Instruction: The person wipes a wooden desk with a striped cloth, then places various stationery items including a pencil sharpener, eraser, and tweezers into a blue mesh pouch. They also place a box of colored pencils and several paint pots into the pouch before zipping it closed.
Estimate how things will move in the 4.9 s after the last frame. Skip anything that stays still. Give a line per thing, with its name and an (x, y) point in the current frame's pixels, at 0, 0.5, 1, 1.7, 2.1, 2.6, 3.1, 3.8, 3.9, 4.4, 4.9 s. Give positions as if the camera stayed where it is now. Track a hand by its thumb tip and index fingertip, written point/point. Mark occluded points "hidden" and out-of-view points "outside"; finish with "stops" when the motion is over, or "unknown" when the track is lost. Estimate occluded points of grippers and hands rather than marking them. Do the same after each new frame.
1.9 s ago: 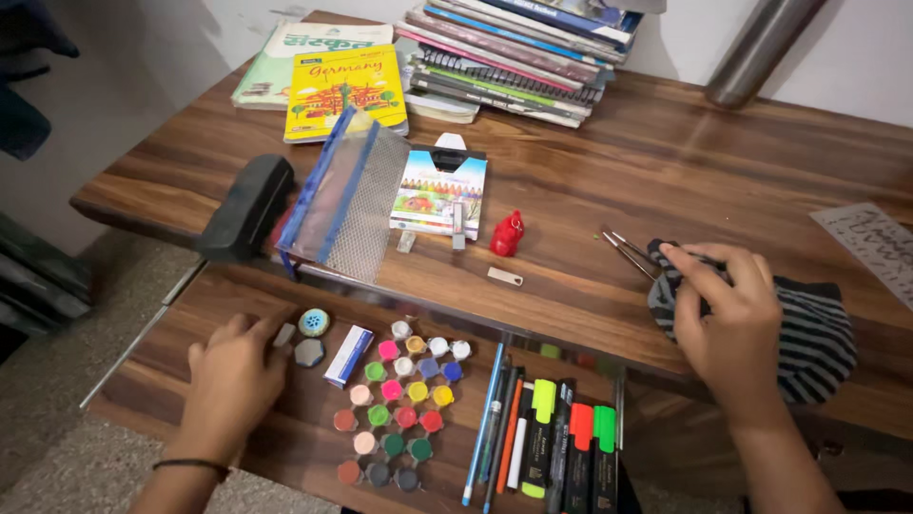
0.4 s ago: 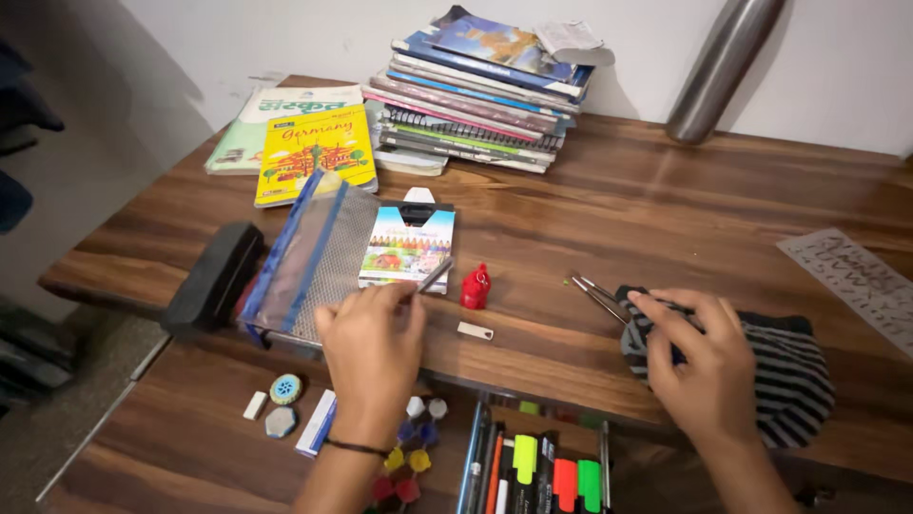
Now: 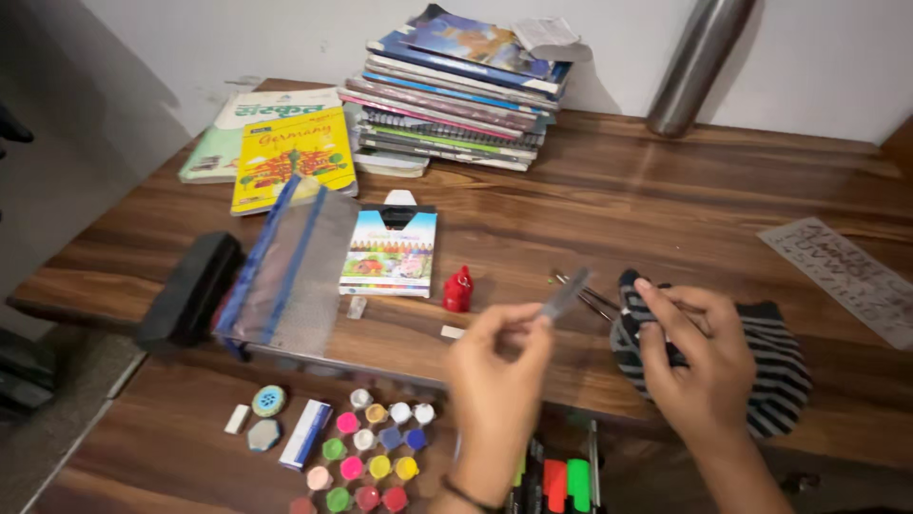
black and grey striped cloth: (749, 357) (740, 351) (753, 360) (733, 346) (739, 347) (744, 355) (742, 358) (734, 359) stops
slim grey pencil lead case: (565, 296) (601, 311) (603, 310) (590, 309) (597, 327) (603, 327) (527, 348) (277, 450) (278, 455) (277, 461) (273, 466)
left hand: (544, 320)/(540, 309) (588, 333)/(598, 326) (585, 332)/(595, 315) (587, 333)/(598, 309) (592, 349)/(603, 320) (596, 357)/(606, 329) (524, 385)/(526, 350) (262, 481)/(252, 468) (264, 484)/(258, 470) (260, 487)/(251, 471) (257, 473)/(255, 455)
right hand: (648, 323)/(642, 287) (634, 348)/(600, 318) (652, 317)/(637, 279) (640, 356)/(599, 329) (649, 336)/(605, 301) (649, 330)/(613, 292) (646, 327)/(612, 295) (642, 322)/(611, 297) stops

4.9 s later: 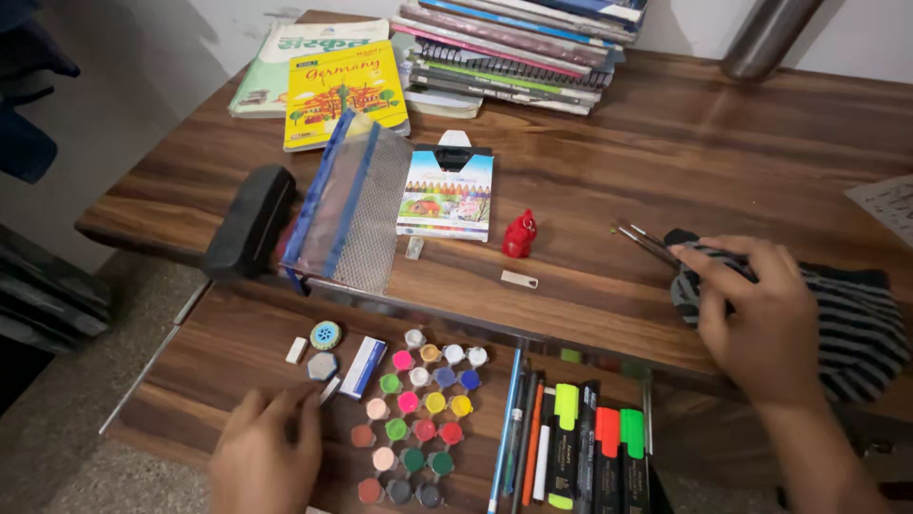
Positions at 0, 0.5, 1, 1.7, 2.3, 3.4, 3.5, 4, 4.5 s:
black and grey striped cloth: (822, 318) (829, 318) (845, 319) (838, 311) (832, 316) (824, 317) stops
silver USB flash drive: (519, 280) (519, 280) (519, 280) (659, 271) (658, 271) (643, 257) (641, 250) (592, 284) (379, 340)
left hand: (311, 399)/(308, 383) (462, 315)/(458, 296) (512, 288)/(517, 277) (647, 259)/(644, 264) (637, 267)/(635, 271) (633, 266)/(637, 248) (633, 262)/(633, 237) (582, 303)/(572, 279) (370, 361)/(357, 344)
right hand: (711, 275)/(680, 250) (713, 279)/(684, 248) (734, 270)/(714, 239) (708, 293)/(687, 258) (697, 285)/(691, 242) (696, 284)/(681, 255) stops

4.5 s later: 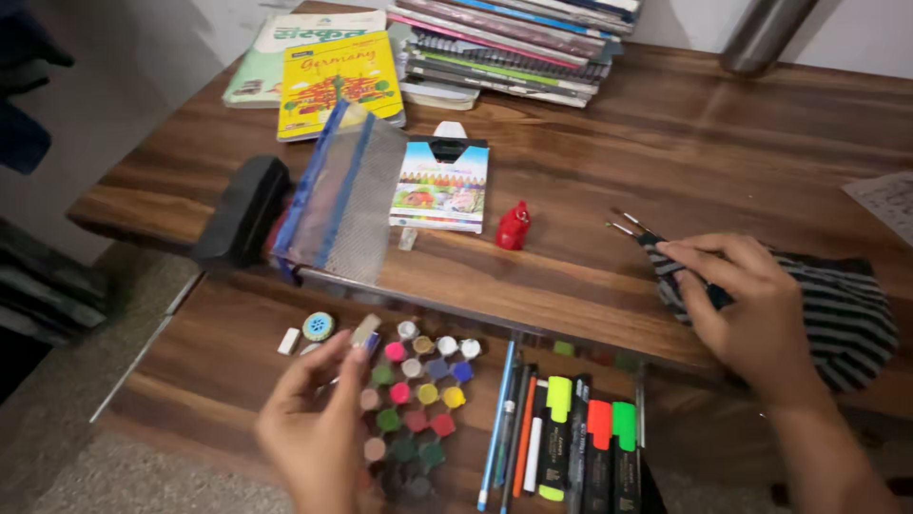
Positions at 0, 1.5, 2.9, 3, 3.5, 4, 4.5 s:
black and grey striped cloth: (806, 311) (813, 312) (806, 314) (803, 314) (807, 317) (832, 299) (827, 304)
silver USB flash drive: (365, 331) hidden (294, 388) stops
pair of thin black paintbrushes: (633, 228) (633, 228) (617, 259) (615, 261) (601, 268) hidden hidden
left hand: (357, 352)/(343, 336) (362, 352)/(350, 327) (649, 286)/(633, 262) (623, 276)/(624, 254) (610, 275)/(614, 253) (657, 254)/(661, 228) (664, 268)/(655, 227)
right hand: (685, 276)/(669, 246) (690, 276)/(676, 242) (813, 290)/(784, 275) (808, 292)/(780, 276) (786, 283)/(767, 267) (711, 278)/(693, 242) (717, 276)/(693, 240)

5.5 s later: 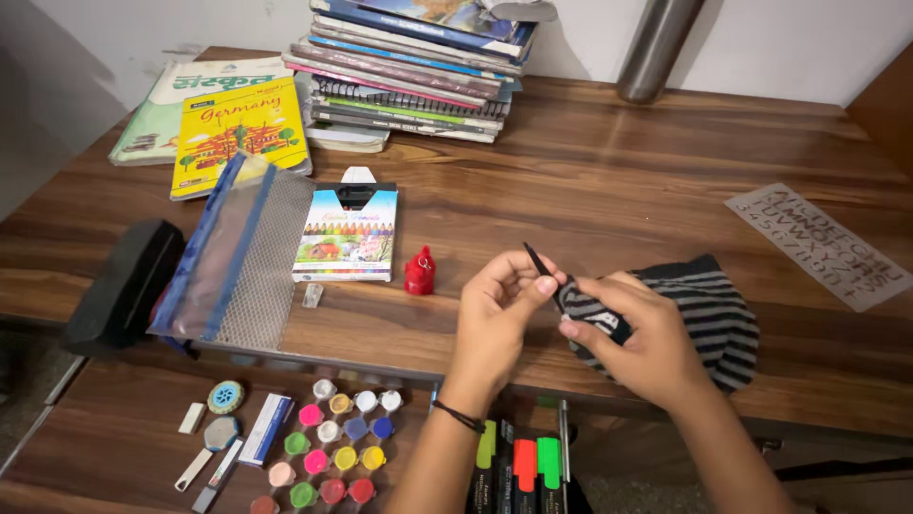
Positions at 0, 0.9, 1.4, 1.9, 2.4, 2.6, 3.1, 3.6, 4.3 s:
black and grey striped cloth: (685, 314) (698, 317) stops
pair of thin black paintbrushes: (546, 273) (522, 271) (473, 326) (205, 428) (138, 430) (143, 421) (119, 419) (158, 405) (168, 398)
left hand: (550, 281)/(549, 268) (503, 264)/(497, 254) (461, 321)/(449, 310) (200, 425)/(156, 415) (133, 433)/(109, 441) (141, 419)/(122, 432) (137, 409)/(117, 421) (162, 420)/(147, 415) (205, 410)/(184, 398)
right hand: (566, 328)/(576, 285) (593, 299)/(594, 298) (595, 291)/(596, 290) (596, 286)/(598, 282) (595, 290)/(596, 288) (595, 291)/(596, 288) (593, 291)/(596, 288) stops

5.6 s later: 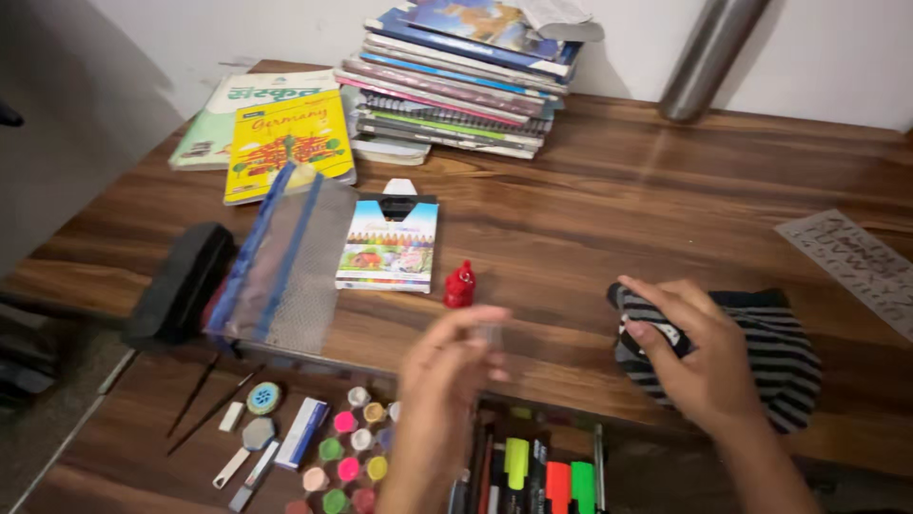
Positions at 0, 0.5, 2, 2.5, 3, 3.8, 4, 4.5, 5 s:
black and grey striped cloth: (747, 346) (758, 342) (756, 352) (756, 352) (761, 356) (758, 360) (755, 357) (748, 364) (740, 363)
small silver pencil sharpener: (489, 337) (605, 313) (598, 323) (597, 312) (600, 311) (546, 327) (480, 340) (263, 383) (198, 435)
left hand: (481, 344)/(497, 311) (604, 320)/(607, 289) (601, 331)/(614, 307) (588, 308)/(604, 299) (588, 311)/(607, 299) (541, 340)/(552, 311) (478, 360)/(477, 319) (260, 406)/(247, 375) (194, 452)/(167, 436)
right hand: (628, 324)/(626, 278) (630, 330)/(632, 292) (640, 333)/(617, 303) (643, 339)/(620, 309) (653, 331)/(619, 300) (648, 326)/(614, 300) (647, 322)/(615, 297) (642, 321)/(614, 298) (640, 319)/(609, 299)

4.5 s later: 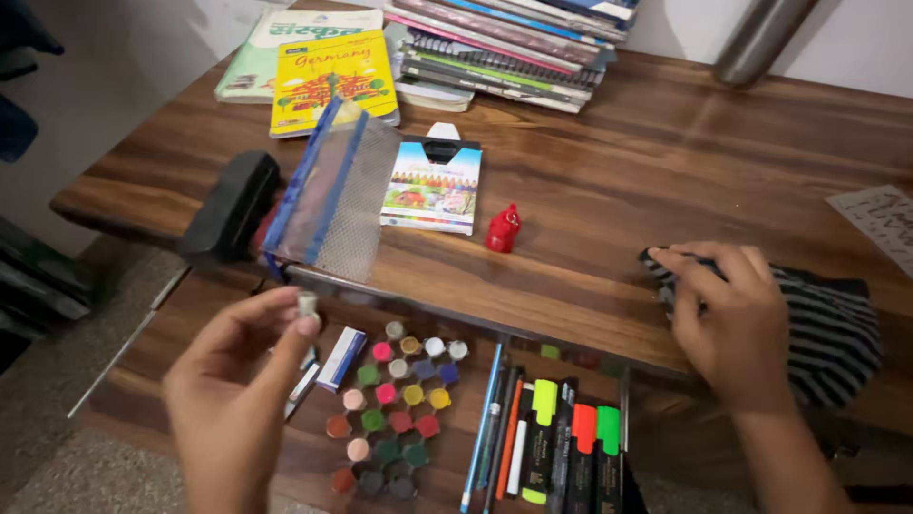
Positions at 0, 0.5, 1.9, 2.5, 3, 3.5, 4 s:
black and grey striped cloth: (793, 323) (785, 323) (794, 322) (793, 323) (804, 321) (818, 322) (846, 321)
small silver pencil sharpener: (307, 304) (234, 353) hidden (241, 360) stops
box of colored pencils: (432, 184) (432, 184) (432, 184) (434, 176) (435, 171) (574, 149) (657, 233)
left hand: (305, 324)/(292, 294) (232, 368)/(206, 351) (335, 291)/(286, 261) (474, 216)/(374, 145) (465, 211)/(385, 147) (564, 222)/(523, 129) (584, 252)/(660, 237)
right hand: (684, 277)/(658, 251) (682, 275)/(653, 252) (684, 280)/(657, 251) (678, 277)/(656, 247) (683, 277)/(656, 248) (698, 269)/(696, 227) (735, 284)/(757, 251)

